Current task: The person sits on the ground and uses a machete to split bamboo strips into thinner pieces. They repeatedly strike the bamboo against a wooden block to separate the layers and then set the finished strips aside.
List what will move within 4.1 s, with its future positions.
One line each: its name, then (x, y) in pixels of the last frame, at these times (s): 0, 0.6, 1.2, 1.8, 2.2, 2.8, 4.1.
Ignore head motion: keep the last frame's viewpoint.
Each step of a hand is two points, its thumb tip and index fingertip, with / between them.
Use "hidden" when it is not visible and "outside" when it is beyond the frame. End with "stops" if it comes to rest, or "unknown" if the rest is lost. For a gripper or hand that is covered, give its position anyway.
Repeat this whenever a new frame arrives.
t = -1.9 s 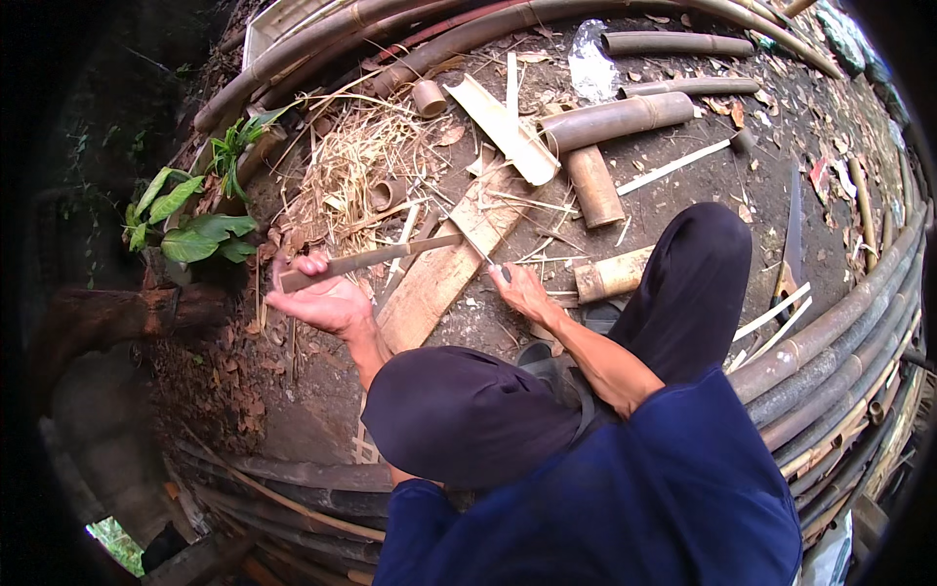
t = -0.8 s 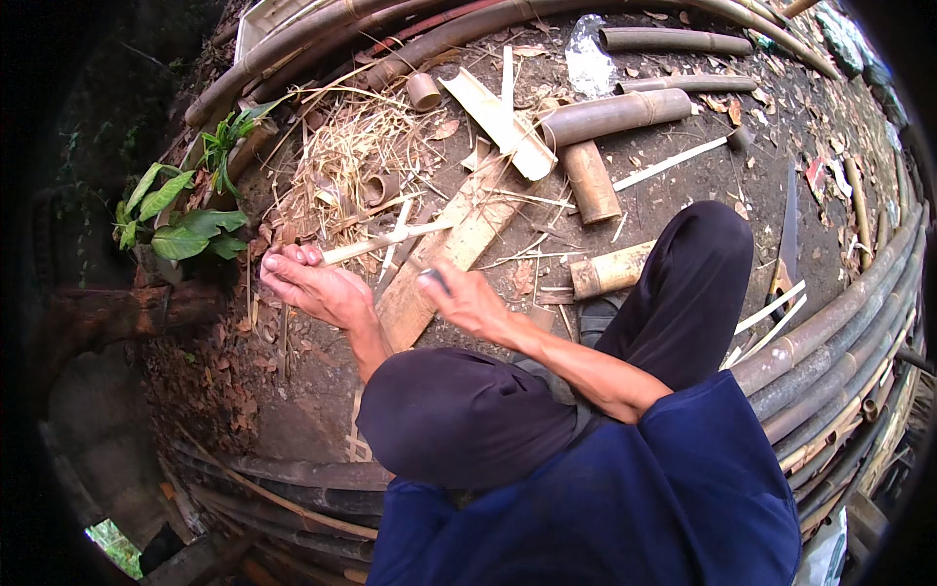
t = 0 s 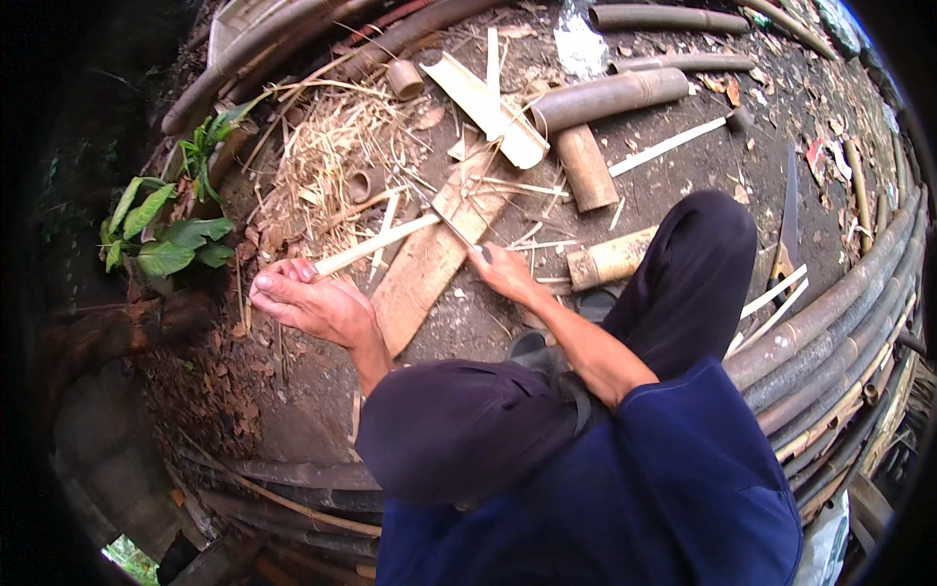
machete with black handle: (452, 229) (414, 274) (451, 226) (450, 228) (445, 237) (449, 219) (413, 248)
flat bamboo strip: (360, 251) (357, 262) (345, 253) (349, 266) (349, 277) (335, 242) (353, 295)
left hand: (256, 280)/(284, 278) (238, 310)/(282, 305) (226, 291)/(239, 252) (241, 298)/(268, 285) (249, 320)/(275, 305) (359, 234)/(340, 230) (279, 328)/(308, 324)
right hand: (466, 247)/(474, 245) (413, 289)/(432, 278) (476, 255)/(487, 264) (471, 258)/(484, 260) (467, 262)/(479, 262) (478, 250)/(491, 269) (440, 274)/(451, 277)

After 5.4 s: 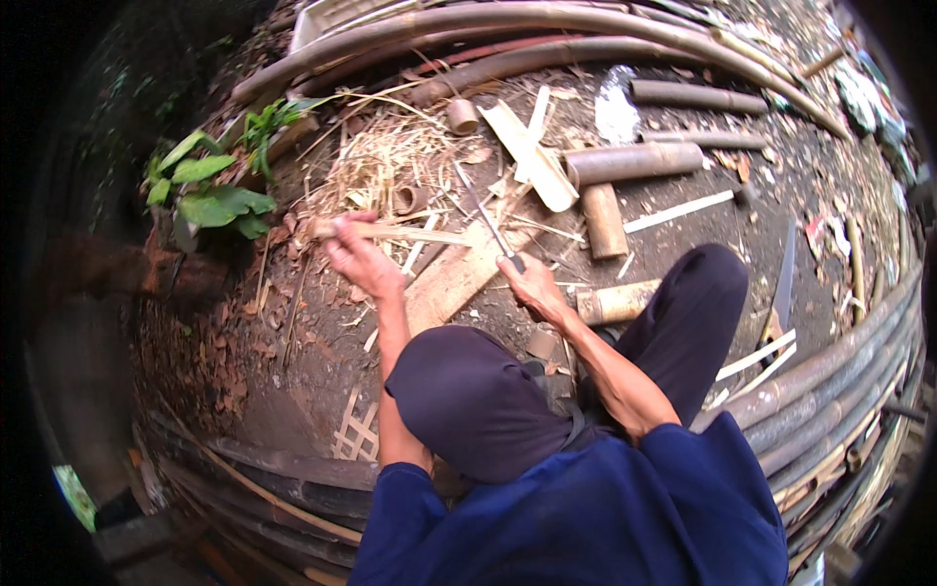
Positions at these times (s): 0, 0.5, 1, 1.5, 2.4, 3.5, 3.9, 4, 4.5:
machete with black handle: (493, 230) (471, 182) (477, 202) (479, 207) (456, 186) (453, 179) (468, 190) (469, 203) (480, 160)
flat bamboo strip: (395, 233) (422, 212) (478, 220) (481, 220) (477, 211) (489, 222) (479, 214) (460, 216) (470, 186)
left hand: (337, 224)/(346, 212) (401, 216)/(437, 203) (468, 223)/(497, 223) (469, 223)/(497, 224) (459, 216)/(487, 223) (500, 262)/(469, 227) (433, 213)/(397, 189) (492, 163)/(452, 136) (467, 95)/(455, 118)
right hand: (503, 261)/(512, 281) (504, 249)/(500, 198) (511, 229)/(493, 234) (515, 230)/(498, 242) (502, 248)/(488, 210) (507, 234)/(500, 205) (495, 228)/(496, 208) (473, 230)/(482, 210) (490, 196)/(487, 179)

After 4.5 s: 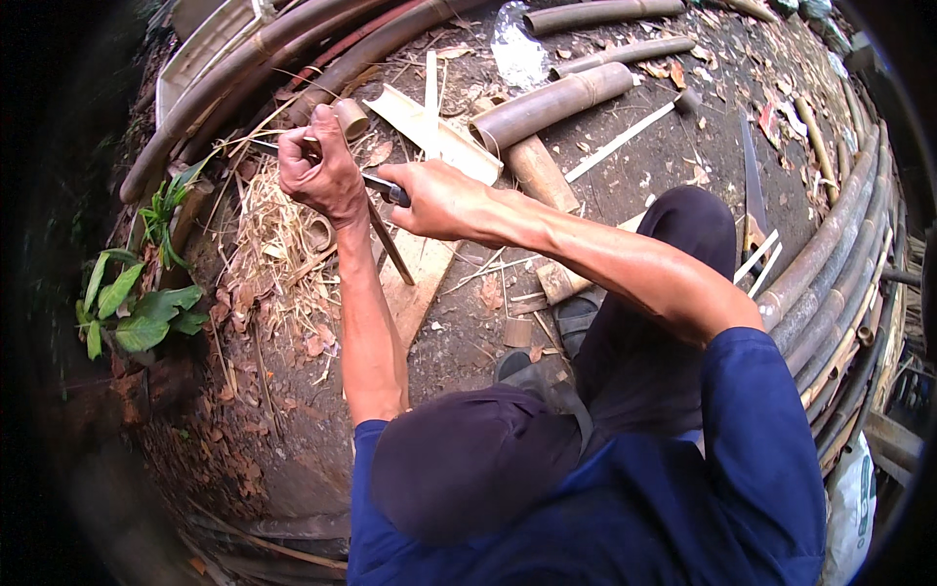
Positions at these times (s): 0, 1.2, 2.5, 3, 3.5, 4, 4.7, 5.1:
machete with black handle: (366, 180) (391, 220) (448, 304) stops
flat bamboo strip: (369, 212) (372, 216) (301, 201) (590, 203) (590, 214) (746, 219) (743, 241) (739, 260)
flat bamboo strip: (432, 91) (432, 91) (432, 91) (432, 91) (432, 91) (432, 91) (432, 91) (426, 109)
left hand: (324, 107)/(322, 139) (332, 106)/(334, 133) (160, 212)/(196, 204) (469, 223)/(447, 221) (473, 247)/(457, 251) (403, 274)/(403, 264) (467, 395)/(465, 391) (473, 412)/(474, 409)
right hand: (398, 212)/(389, 191) (438, 250)/(437, 243) (447, 217)/(454, 204) (667, 180)/(677, 173) (651, 203)/(661, 204) (712, 269)/(704, 275) (517, 131)/(520, 130) (440, 172)/(425, 155)

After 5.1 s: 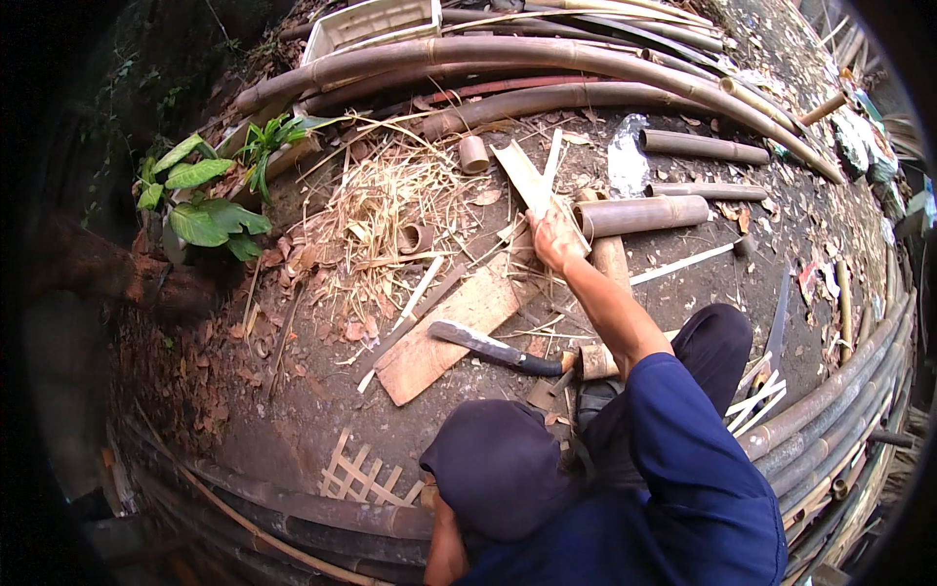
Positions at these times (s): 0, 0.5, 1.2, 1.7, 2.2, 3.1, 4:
machete with black handle: (493, 349) (493, 349) (500, 336) (513, 337) (480, 329) (488, 321) (442, 314)
flat bamboo strip: (549, 171) (463, 253) (319, 347) (378, 303) (392, 305) (431, 323) (418, 312)
left hand: (475, 446)/(476, 445) (362, 259)/(391, 252) (253, 346)/(275, 335) (282, 314)/(291, 289) (283, 314)/(314, 285) (309, 341)/(351, 338) (306, 321)/(327, 312)
right hand: (541, 229)/(532, 209) (556, 263)/(533, 240) (536, 359)/(531, 326) (543, 387)/(551, 369) (505, 366)/(514, 351) (479, 346)/(485, 347) (463, 351)/(475, 355)

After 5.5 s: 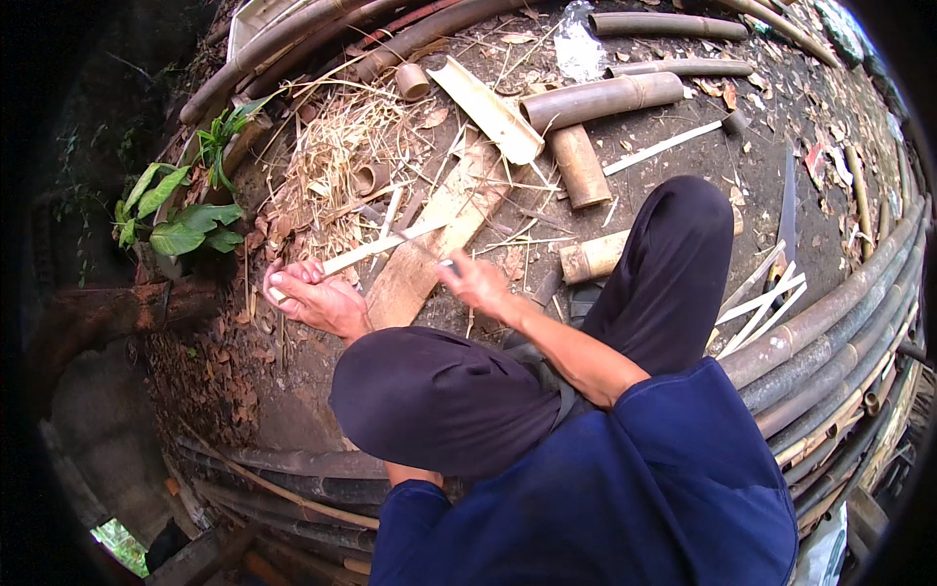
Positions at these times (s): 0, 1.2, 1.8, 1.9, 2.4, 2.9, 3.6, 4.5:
machete with black handle: (414, 245) (445, 227) (454, 224) (452, 229) (402, 256) (465, 214) (399, 239) (416, 214)
flat bamboo strip: (360, 253) (352, 237) (344, 239) (332, 232) (363, 237) (374, 231) (363, 228) (376, 218)
left hand: (279, 268)/(287, 256) (327, 219)/(307, 221) (356, 223)/(371, 231) (350, 217)/(357, 224) (265, 258)/(292, 248) (272, 262)/(300, 251) (267, 256)/(294, 248) (282, 237)/(307, 242)
right hand: (443, 267)/(456, 261) (474, 258)/(487, 255) (475, 261)/(487, 242) (474, 263)/(484, 244) (409, 274)/(420, 260) (474, 250)/(491, 254) (446, 262)/(458, 262) (438, 255)/(452, 255)

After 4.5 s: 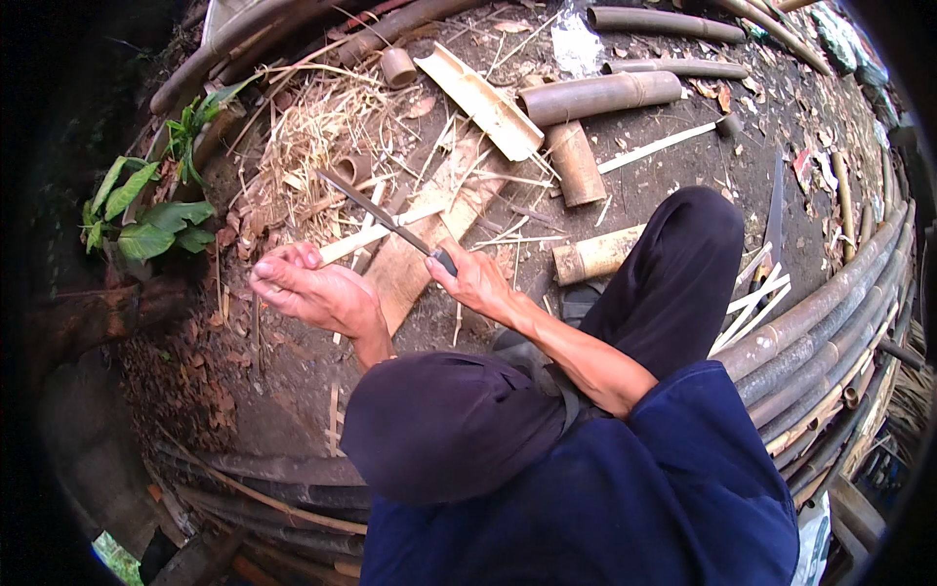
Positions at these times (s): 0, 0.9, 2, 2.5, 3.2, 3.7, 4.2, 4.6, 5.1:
machete with black handle: (395, 227) (362, 253) (444, 211) (433, 219) (447, 234) (446, 219) (444, 221) (378, 256) (431, 238)
flat bamboo strip: (359, 240) (359, 239) (368, 230) (350, 241) (362, 245) (321, 241) (303, 268) (331, 287) (335, 292)
left hand: (255, 268)/(282, 271) (258, 257)/(275, 249) (246, 268)/(278, 258) (238, 273)/(274, 254) (237, 256)/(287, 229) (327, 223)/(298, 236) (304, 252)/(292, 249) (335, 269)/(320, 267) (344, 270)/(324, 268)
right hand: (421, 271)/(435, 269) (416, 278)/(426, 281) (465, 251)/(478, 254) (456, 254)/(468, 252) (465, 256)/(474, 254) (478, 258)/(487, 255) (467, 257)/(482, 253) (431, 286)/(439, 276) (449, 271)/(460, 271)

